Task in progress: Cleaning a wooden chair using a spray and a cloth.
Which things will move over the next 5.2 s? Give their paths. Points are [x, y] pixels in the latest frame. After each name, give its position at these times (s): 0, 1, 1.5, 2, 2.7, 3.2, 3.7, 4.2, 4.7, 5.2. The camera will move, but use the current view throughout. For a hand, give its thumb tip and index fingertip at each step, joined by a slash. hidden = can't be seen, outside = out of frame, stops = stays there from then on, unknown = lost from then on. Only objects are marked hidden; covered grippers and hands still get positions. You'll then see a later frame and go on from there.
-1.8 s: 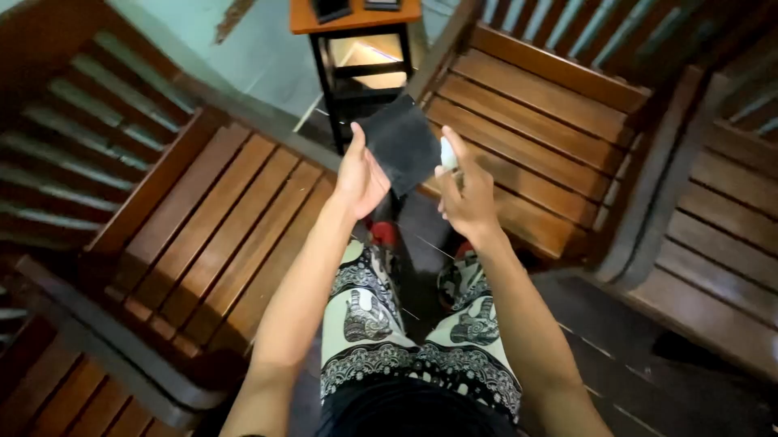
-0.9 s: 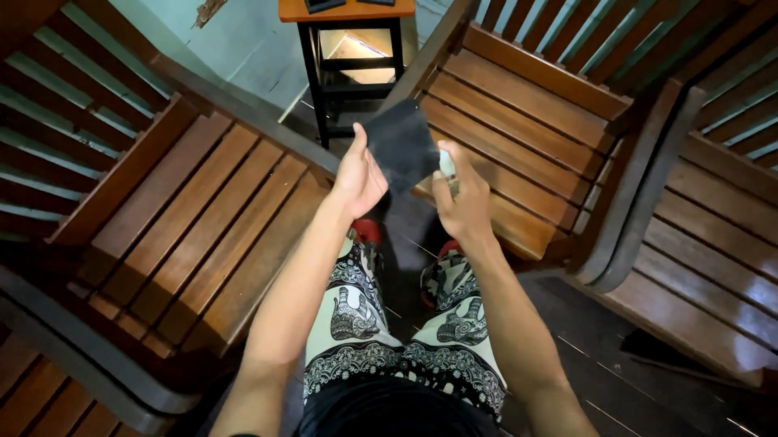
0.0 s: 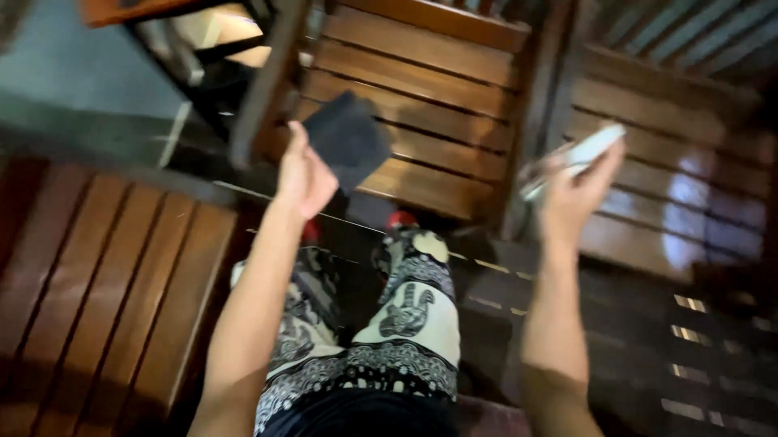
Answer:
black cleaning cloth: [348, 140] [378, 149] [417, 155] [400, 138] outside [378, 16] outside outside outside [383, 4]
small white spray bottle: [574, 161] [693, 176] stops
left hand: [293, 119]/[343, 114] [334, 131]/[377, 129] [401, 112]/[420, 113] [369, 91]/[387, 93] [364, 86]/[358, 82] [278, 100]/[273, 94] [278, 98]/[275, 99] stops
right hand: [553, 152]/[605, 126] [568, 159]/[607, 141] [493, 133]/[457, 132] [436, 121]/[408, 118] [399, 1]/outside [384, 37]/[372, 9] [393, 15]/outside [385, 8]/outside outside [378, 16]/[370, 7]

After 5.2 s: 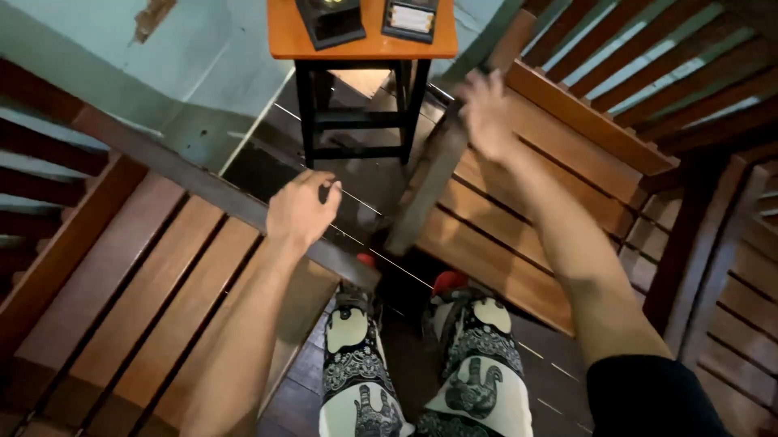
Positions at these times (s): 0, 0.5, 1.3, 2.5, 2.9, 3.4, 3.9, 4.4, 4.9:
black cleaning cloth: [474, 91] [407, 200] [419, 171] [439, 191] [420, 188] [454, 157] [443, 179] [429, 224] [486, 156]
left hand: [336, 184]/[330, 179] [313, 191]/[311, 186] [298, 205]/[297, 201] [450, 213]/[432, 179] [434, 201]/[448, 171] [459, 171]/[463, 141] [452, 203]/[433, 170] [445, 227]/[413, 208] [509, 173]/[486, 136]
right hand: [466, 103]/[457, 88] [392, 240]/[383, 206] [400, 201]/[401, 167] [692, 295]/[722, 272] [681, 297]/[690, 274] [702, 305]/[706, 284] stops

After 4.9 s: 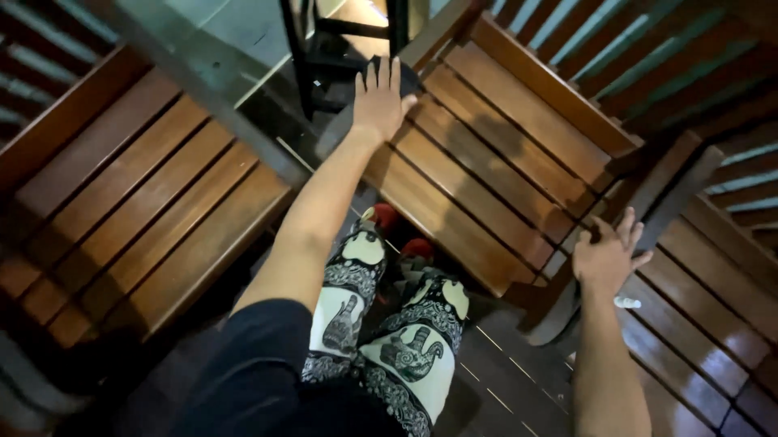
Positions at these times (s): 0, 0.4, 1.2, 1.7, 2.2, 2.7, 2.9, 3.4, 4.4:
black cleaning cloth: [393, 78] [342, 120] [398, 43] [360, 101] [351, 114] [366, 127] [371, 104] [351, 120] [372, 84]
left hand: [415, 97]/[392, 57] [347, 137]/[353, 95] [418, 63]/[403, 20] [381, 114]/[357, 83] [359, 133]/[337, 95] [364, 144]/[385, 110] [372, 134]/[394, 104] [358, 148]/[376, 114] [385, 76]/[371, 84]
right hand: [586, 235]/[596, 219] [589, 231]/[594, 213] [598, 232]/[607, 213] [601, 231]/[608, 213] [591, 234]/[598, 214] [603, 232]/[608, 217] [605, 231]/[606, 216] [601, 238]/[605, 220] [607, 237]/[612, 222]

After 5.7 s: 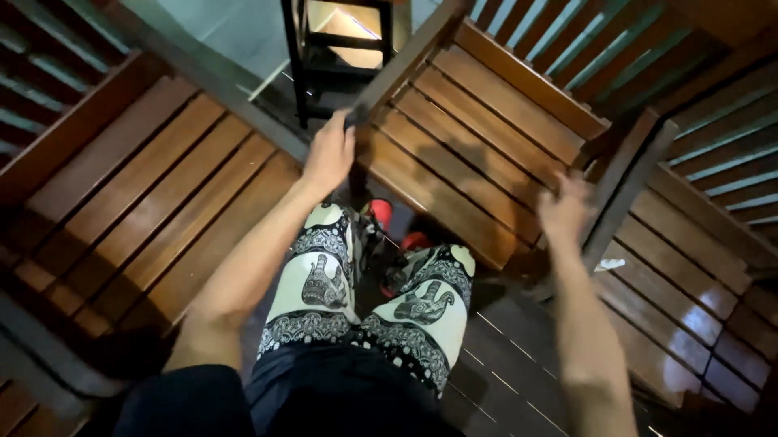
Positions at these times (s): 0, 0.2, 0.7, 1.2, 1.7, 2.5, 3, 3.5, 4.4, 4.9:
black cleaning cloth: [350, 119] [370, 139] [381, 183] [388, 167] [365, 130] [366, 84] [389, 81] [390, 64] [380, 125] [394, 102]
left hand: [351, 130]/[350, 108] [357, 132]/[360, 116] [372, 191]/[375, 171] [349, 124]/[348, 111] [351, 93]/[357, 85] [339, 97]/[351, 93] [337, 102]/[352, 105] [345, 99]/[350, 91] [355, 112]/[359, 106] [355, 114]/[359, 109]
right hand: [544, 190]/[555, 170] [433, 179]/[431, 162] [434, 166]/[407, 170] [405, 170]/[400, 156] [377, 117]/[366, 114] [358, 97]/[380, 82] [376, 86]/[394, 78] [388, 64]/[404, 58] [381, 128]/[376, 126] [396, 104]/[390, 100]

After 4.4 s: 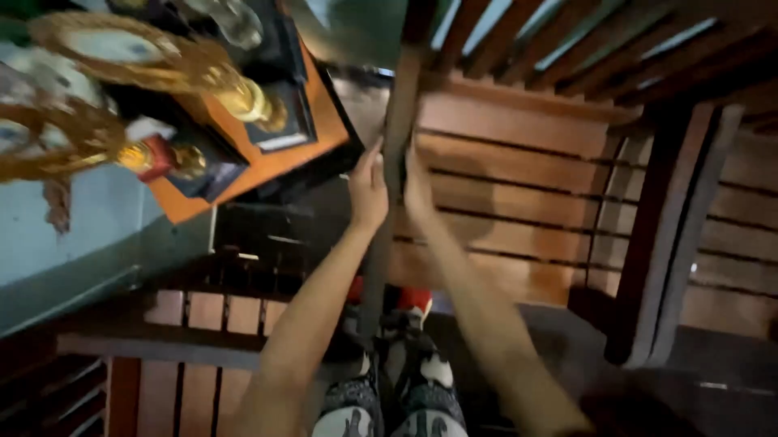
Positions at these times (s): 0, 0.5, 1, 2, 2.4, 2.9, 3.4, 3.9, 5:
black cleaning cloth: [410, 143] [422, 108] [431, 76] [428, 104] [408, 148] [416, 146] [429, 162] [422, 187] [474, 71]
left hand: [378, 155]/[380, 140] [379, 162]/[382, 148] [384, 154]/[388, 137] [393, 168]/[396, 159] [380, 161]/[384, 152] [384, 164]/[386, 159] [404, 189]/[402, 176] [406, 203]/[404, 193] [427, 204]/[426, 185]
right hand: [413, 153]/[404, 141] [427, 116]/[416, 101] [435, 76]/[408, 89] [431, 108]/[425, 101] [411, 148]/[397, 143] [419, 154]/[414, 137] [435, 175]/[419, 162] [428, 211]/[423, 192] [472, 82]/[477, 63]

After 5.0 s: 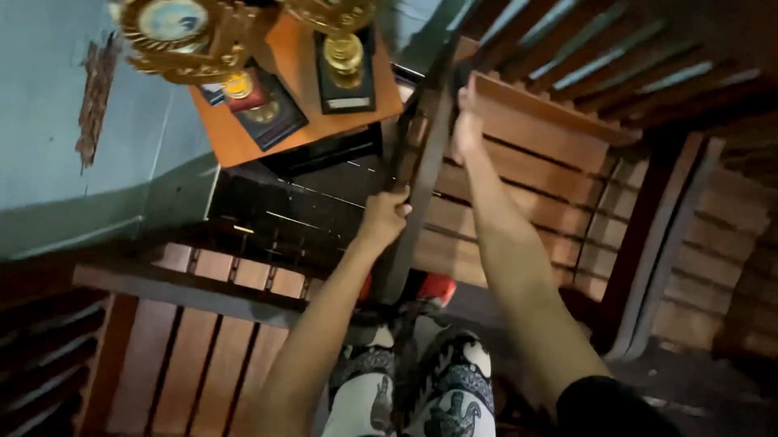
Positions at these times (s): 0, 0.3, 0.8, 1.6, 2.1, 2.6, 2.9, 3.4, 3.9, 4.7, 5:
black cleaning cloth: [463, 83] [457, 103] [435, 56] [410, 64] [373, 139] [421, 70] [411, 134] [414, 173] [420, 62] [381, 131] [368, 137]
left hand: [407, 204]/[408, 185] [395, 193]/[397, 174] [355, 139]/[356, 141] [290, 189]/[292, 180] [371, 151]/[359, 121] [417, 76]/[413, 59] [410, 136]/[404, 130] [415, 162]/[409, 154] [427, 75]/[417, 49] [394, 157]/[376, 124] [381, 161]/[359, 121]
right hand: [461, 92]/[467, 75] [438, 121]/[463, 93] [427, 96]/[431, 61] [403, 112]/[401, 77] [433, 157]/[432, 116] [478, 250]/[477, 229] [497, 246]/[496, 224] [474, 244]/[474, 224] [473, 241]/[470, 220] [450, 179]/[446, 154] [429, 164]/[427, 139]

